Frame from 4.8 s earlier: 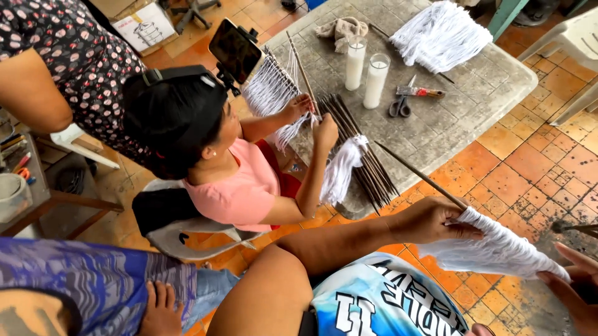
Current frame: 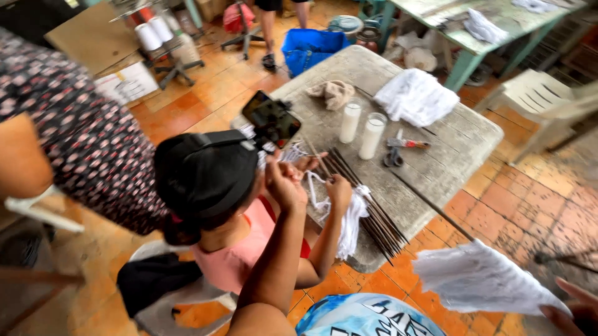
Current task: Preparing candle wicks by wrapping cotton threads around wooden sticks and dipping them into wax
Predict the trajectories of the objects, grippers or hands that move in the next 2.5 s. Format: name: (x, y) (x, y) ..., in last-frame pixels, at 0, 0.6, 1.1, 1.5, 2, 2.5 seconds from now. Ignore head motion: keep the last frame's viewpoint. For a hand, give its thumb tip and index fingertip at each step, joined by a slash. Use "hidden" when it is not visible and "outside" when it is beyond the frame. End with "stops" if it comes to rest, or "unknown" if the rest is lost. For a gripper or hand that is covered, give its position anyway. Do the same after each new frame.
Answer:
wooden stick with white cotton threads: (491, 273) outside outside outside outside outside
left hand: (269, 158)/(278, 148) outside outside outside outside outside
right hand: (544, 309)/(554, 277) outside outside outside outside outside

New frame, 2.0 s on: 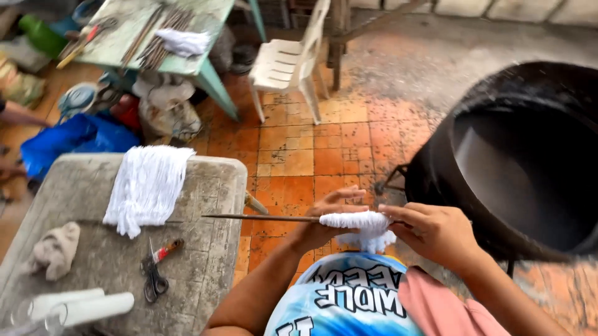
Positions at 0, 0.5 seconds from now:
wooden stick with white cotton threads: (355, 222) (303, 126)
left hand: (362, 232)/(365, 209) (312, 138)/(300, 114)
right hand: (392, 226)/(382, 212) (332, 114)/(316, 98)

